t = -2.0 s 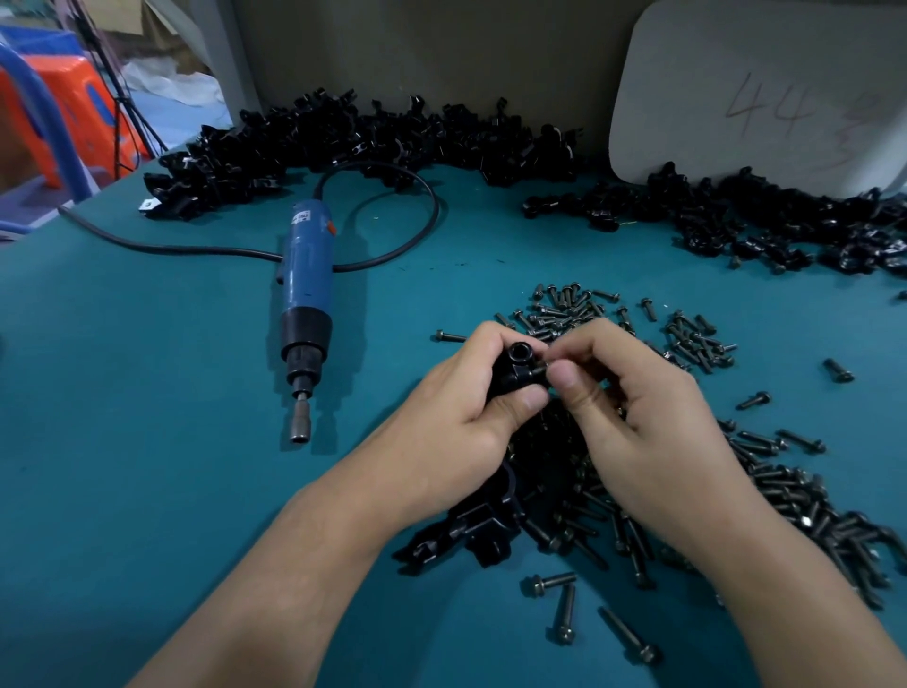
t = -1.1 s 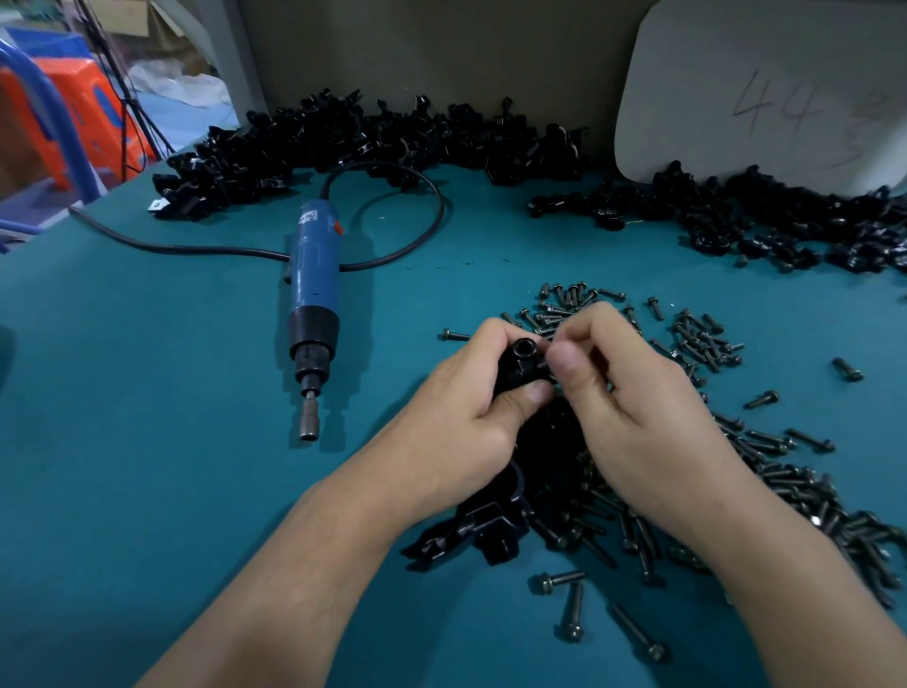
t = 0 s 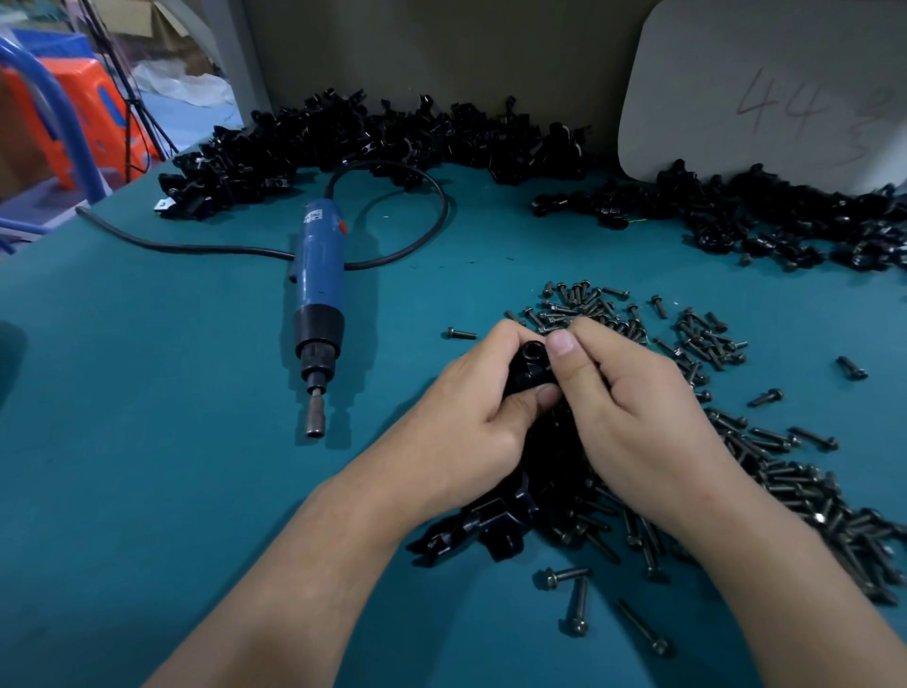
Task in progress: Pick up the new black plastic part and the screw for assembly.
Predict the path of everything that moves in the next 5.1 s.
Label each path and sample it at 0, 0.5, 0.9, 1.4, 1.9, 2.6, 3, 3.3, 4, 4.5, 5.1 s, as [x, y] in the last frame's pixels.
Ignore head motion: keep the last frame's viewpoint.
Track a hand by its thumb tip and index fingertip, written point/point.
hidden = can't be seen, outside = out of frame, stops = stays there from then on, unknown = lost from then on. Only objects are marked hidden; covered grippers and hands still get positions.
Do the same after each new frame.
black plastic ring clamp: [529, 367] [526, 363] [519, 357] [500, 341] [501, 347] [501, 351] [516, 363] [520, 372] [523, 370] [523, 375] [528, 378]
dark metal screw: hidden hidden hidden hidden [618, 430] [578, 335] [569, 340] [563, 355] [569, 355] [561, 372] [562, 377]
left hand: [551, 381]/[555, 365] [552, 381]/[555, 363] [543, 370]/[554, 348] [495, 314]/[516, 308] [498, 310]/[522, 322] [506, 313]/[540, 329] [519, 334]/[558, 345] [529, 352]/[572, 357] [533, 358]/[569, 354] [546, 382]/[579, 365] [554, 389]/[591, 365]
right hand: [557, 336]/[569, 389] [563, 331]/[553, 371] [594, 315]/[574, 370] [599, 439]/[603, 412] [615, 429]/[608, 422] [592, 344]/[590, 324] [581, 344]/[581, 316] [569, 357]/[556, 334] [583, 339]/[554, 346] [579, 359]/[570, 382] [590, 330]/[555, 413]

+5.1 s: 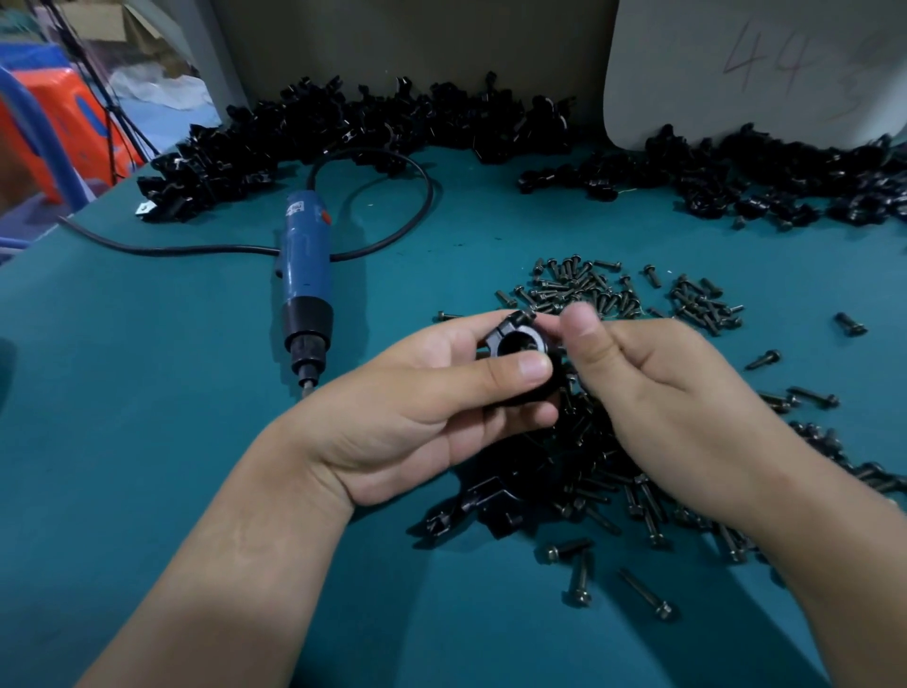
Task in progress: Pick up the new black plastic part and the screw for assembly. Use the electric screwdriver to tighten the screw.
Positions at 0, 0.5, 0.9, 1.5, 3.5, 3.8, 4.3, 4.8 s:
left hand: [542, 364]/[580, 337] [534, 365]/[572, 339] [532, 360]/[567, 333] [528, 355]/[562, 326] unknown
right hand: [573, 299]/[547, 388] [564, 307]/[545, 365] [578, 301]/[536, 376] [556, 316]/[548, 359] unknown

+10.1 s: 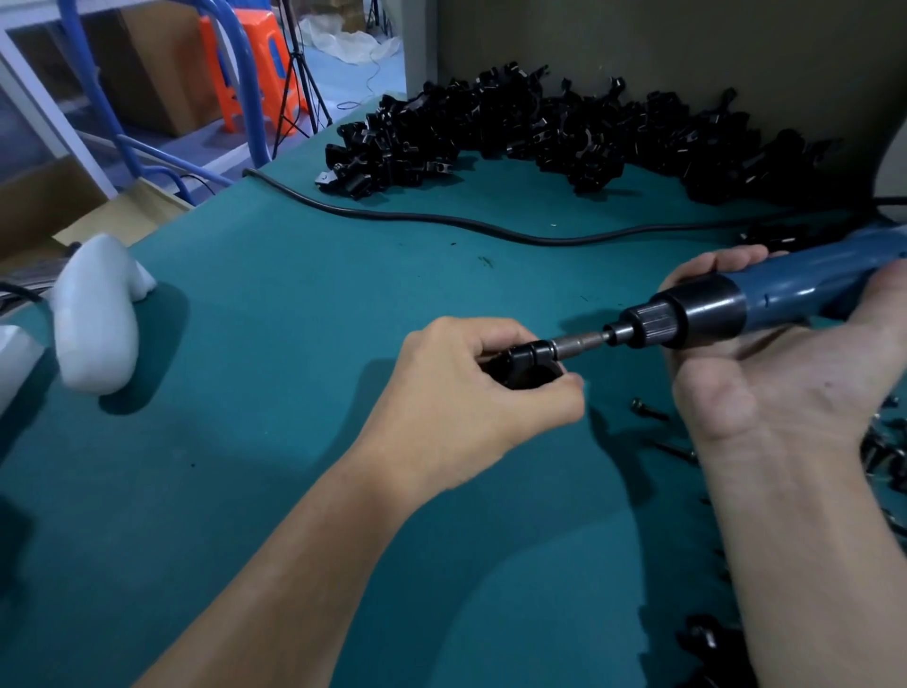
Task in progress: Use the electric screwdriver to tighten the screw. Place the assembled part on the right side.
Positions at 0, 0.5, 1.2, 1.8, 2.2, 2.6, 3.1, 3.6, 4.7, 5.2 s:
blue electric screwdriver: hidden hidden [475, 300] [436, 310] [422, 309] [408, 307] stops
black plastic ring clamp: hidden hidden [329, 269] [324, 263] [463, 270] hidden hidden hidden hidden hidden

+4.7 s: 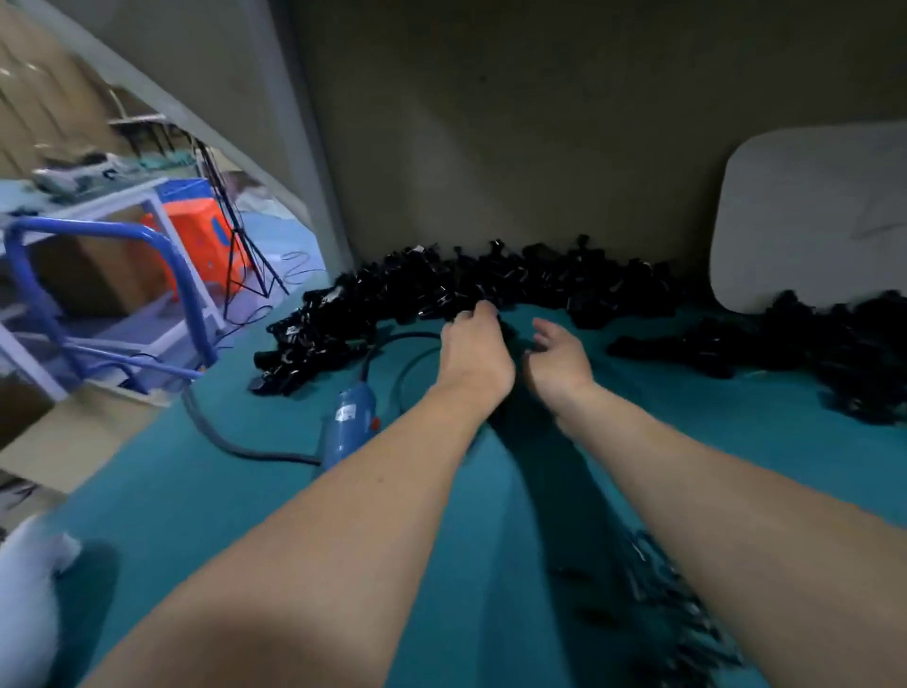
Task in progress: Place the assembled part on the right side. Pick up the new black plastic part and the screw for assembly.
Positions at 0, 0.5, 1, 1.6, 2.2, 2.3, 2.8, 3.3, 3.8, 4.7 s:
black plastic clamp body: hidden [511, 312] [650, 500] [551, 515] [561, 515] [563, 518] [563, 515] [558, 522] [547, 511] [544, 510]
small black plastic clamp cap: hidden hidden hidden hidden hidden hidden [797, 306] [712, 449] [806, 389] hidden
left hand: [492, 355]/[486, 320] [509, 322]/[507, 307] [679, 520]/[693, 472] [583, 518]/[538, 449] [576, 540]/[550, 464] [588, 534]/[557, 467] [610, 522]/[527, 488] [625, 536]/[580, 484] [603, 519]/[561, 479] [596, 517]/[559, 480]
right hand: [529, 364]/[532, 325] [529, 310]/[516, 304] [677, 480]/[667, 496] [833, 413]/[834, 376] [791, 345]/[778, 317] [796, 348]/[779, 327] [805, 307]/[793, 312] [716, 463]/[708, 449] [799, 400]/[825, 387] [718, 381]/[730, 357]

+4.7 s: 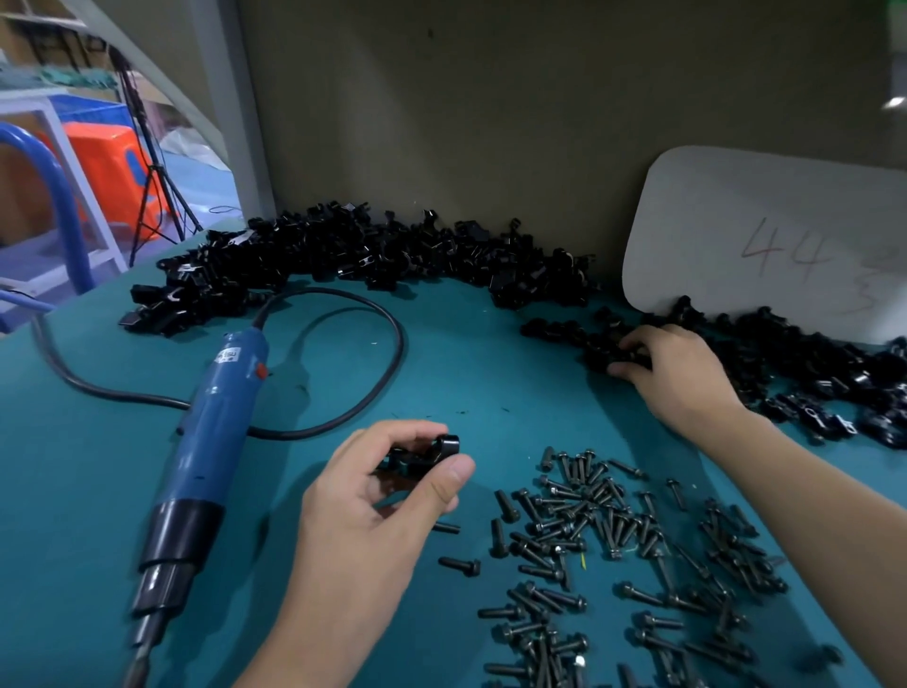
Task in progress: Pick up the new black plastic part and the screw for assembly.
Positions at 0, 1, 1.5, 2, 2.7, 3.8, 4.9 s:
black plastic clamp body: [418, 458] [418, 457] [407, 454] [420, 460] [431, 463] [457, 483] [452, 503]
black plastic clamp cap with socket: hidden [609, 336] [601, 332] [631, 456] [542, 458] [502, 476] [504, 492]
left hand: [466, 464]/[439, 432] [460, 463]/[437, 433] [446, 446]/[438, 424] [472, 463]/[440, 405] [486, 484]/[451, 412] [502, 494]/[488, 414] [513, 520]/[499, 462]
right hand: [611, 365]/[626, 345] [620, 333]/[609, 335] [612, 328]/[601, 322] [615, 489]/[598, 453] [555, 478]/[537, 441] [523, 485]/[502, 491] [520, 490]/[496, 510]

